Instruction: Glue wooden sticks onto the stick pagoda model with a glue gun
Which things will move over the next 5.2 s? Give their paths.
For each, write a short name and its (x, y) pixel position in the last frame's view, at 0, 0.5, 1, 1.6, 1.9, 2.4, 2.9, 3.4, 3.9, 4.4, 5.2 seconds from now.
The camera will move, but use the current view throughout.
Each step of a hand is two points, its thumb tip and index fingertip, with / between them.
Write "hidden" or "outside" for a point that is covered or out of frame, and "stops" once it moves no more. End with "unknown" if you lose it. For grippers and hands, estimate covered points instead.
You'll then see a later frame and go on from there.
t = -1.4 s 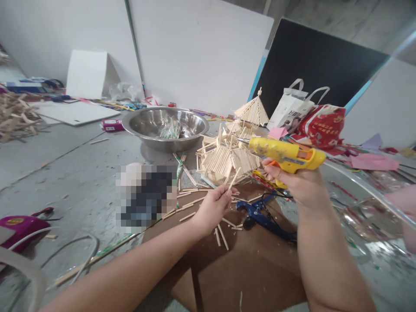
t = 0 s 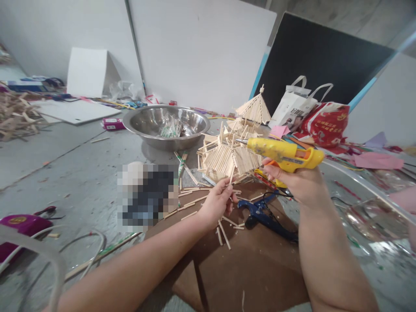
yellow hot glue gun: (285, 154) (284, 154) (283, 154) (282, 155) (282, 154) (282, 154) (282, 154) (282, 154) (304, 146) (288, 179) (290, 185)
right hand: (266, 167)/(269, 161) (264, 167)/(268, 163) (265, 167)/(269, 163) (264, 167)/(268, 161) (263, 168)/(267, 162) (264, 168)/(267, 162) (263, 167)/(267, 163) (263, 167)/(267, 162) (291, 155)/(294, 155) (281, 170)/(287, 181) (277, 223)/(274, 220)

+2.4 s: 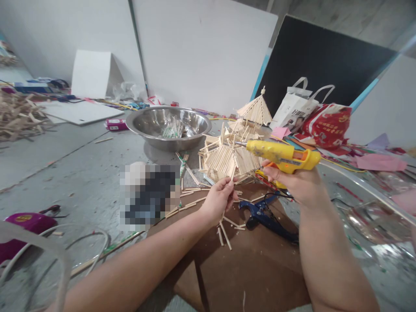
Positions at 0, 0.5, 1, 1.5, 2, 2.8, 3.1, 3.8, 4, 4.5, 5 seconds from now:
yellow hot glue gun: (283, 155) (283, 155) (283, 155) (305, 147) (290, 180) (292, 186) stops
blue cutting pliers: (263, 212) (263, 212) (263, 212) (263, 212) (263, 212) (266, 219) (298, 217) (281, 238) (307, 273) (267, 222) (252, 233)
short wooden stick: (233, 176) (233, 176) (233, 175) (232, 174) (233, 173) (237, 174) (219, 175) (219, 190) (231, 197) (235, 201) (241, 206)
left hand: (236, 181)/(238, 182) (235, 180)/(238, 182) (235, 180)/(238, 183) (234, 179)/(238, 182) (234, 179)/(237, 181) (239, 182)/(241, 186) (223, 182)/(225, 182) (222, 200)/(225, 203) (234, 208)/(236, 211) (230, 213)/(233, 213) (232, 219)/(239, 217)
right hand: (265, 168)/(268, 163) (264, 168)/(268, 163) (264, 168)/(268, 163) (292, 156)/(295, 156) (282, 172)/(289, 182) (278, 224)/(275, 221) (287, 208)/(289, 208) (262, 219)/(256, 205) (271, 233)/(255, 215) (258, 217)/(263, 194) (252, 227)/(249, 203)

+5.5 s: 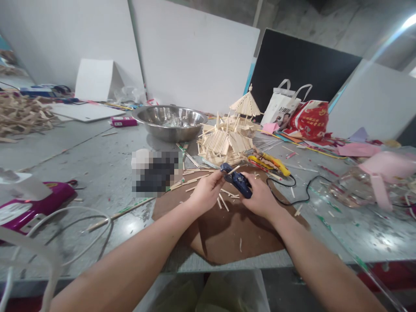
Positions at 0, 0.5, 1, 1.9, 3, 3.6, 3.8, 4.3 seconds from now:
left hand: (225, 182)/(232, 178) (224, 181)/(230, 181) (228, 181)/(230, 188) (231, 180)/(234, 185) (231, 180)/(232, 187) (229, 181)/(232, 183) (232, 181)/(234, 186) (231, 182)/(231, 190)

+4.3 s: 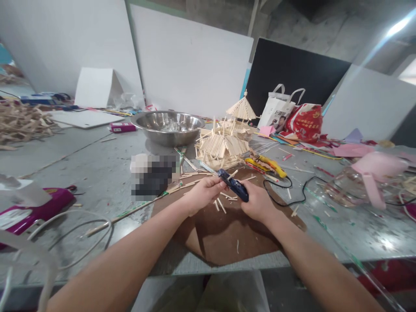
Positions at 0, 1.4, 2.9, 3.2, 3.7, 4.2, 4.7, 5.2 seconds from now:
blue cutting pliers: (235, 185) (235, 183) (243, 190) stops
short wooden stick: (231, 175) (232, 174) hidden hidden (233, 179) (235, 180) (230, 163) (223, 155)
left hand: (228, 185)/(228, 192) (230, 184)/(228, 191) (222, 194)/(219, 199) (222, 195)/(219, 199) (219, 185)/(218, 185) (231, 187)/(231, 189) (232, 166)/(229, 172) (225, 156)/(224, 162)
right hand: (241, 198)/(236, 186) (242, 196)/(234, 179) (231, 191)/(233, 195) (230, 191)/(233, 196) (237, 183)/(231, 182) (235, 182)/(231, 184) (235, 163)/(231, 171) (232, 157)/(230, 151)

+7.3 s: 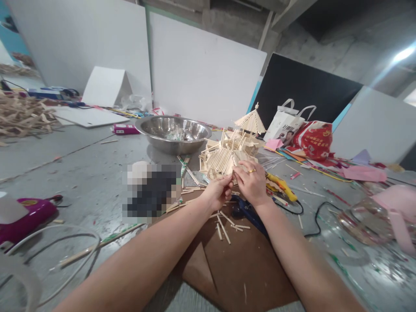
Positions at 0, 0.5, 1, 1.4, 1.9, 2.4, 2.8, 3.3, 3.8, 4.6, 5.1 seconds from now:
yellow hot glue gun: (283, 186) (283, 186) (283, 186) (283, 186) (283, 186) (283, 186) (283, 186) (290, 162) (288, 154) (262, 168) (259, 168)
left hand: (233, 175)/(231, 181) (234, 174)/(230, 179) (234, 176)/(231, 179) (233, 177)/(232, 178) (233, 174)/(233, 179) (237, 182)/(233, 187) (236, 181)/(235, 184) (232, 178)/(230, 182) stops
right hand: (237, 173)/(232, 168) (237, 175)/(232, 169) (238, 175)/(232, 168) (238, 175)/(232, 168) (237, 176)/(232, 169) (275, 168)/(275, 166) (279, 189)/(282, 190) (288, 171)/(287, 172) (280, 165)/(278, 161) (255, 177)/(257, 174) (253, 178)/(253, 173)

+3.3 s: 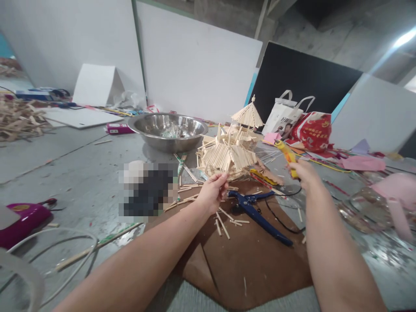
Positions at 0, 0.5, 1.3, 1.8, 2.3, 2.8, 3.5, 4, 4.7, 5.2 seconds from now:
yellow hot glue gun: (288, 155) (282, 147) (255, 163) (253, 164) (254, 163) (253, 163) (279, 169) (272, 174) stops
right hand: (286, 164)/(285, 165) (276, 159)/(275, 154) (252, 172)/(254, 169) (250, 173)/(250, 168) (250, 172)/(251, 168) (249, 171)/(253, 167) (279, 164)/(278, 168) (272, 160)/(273, 161) (235, 172)/(234, 164) (233, 171)/(231, 166)

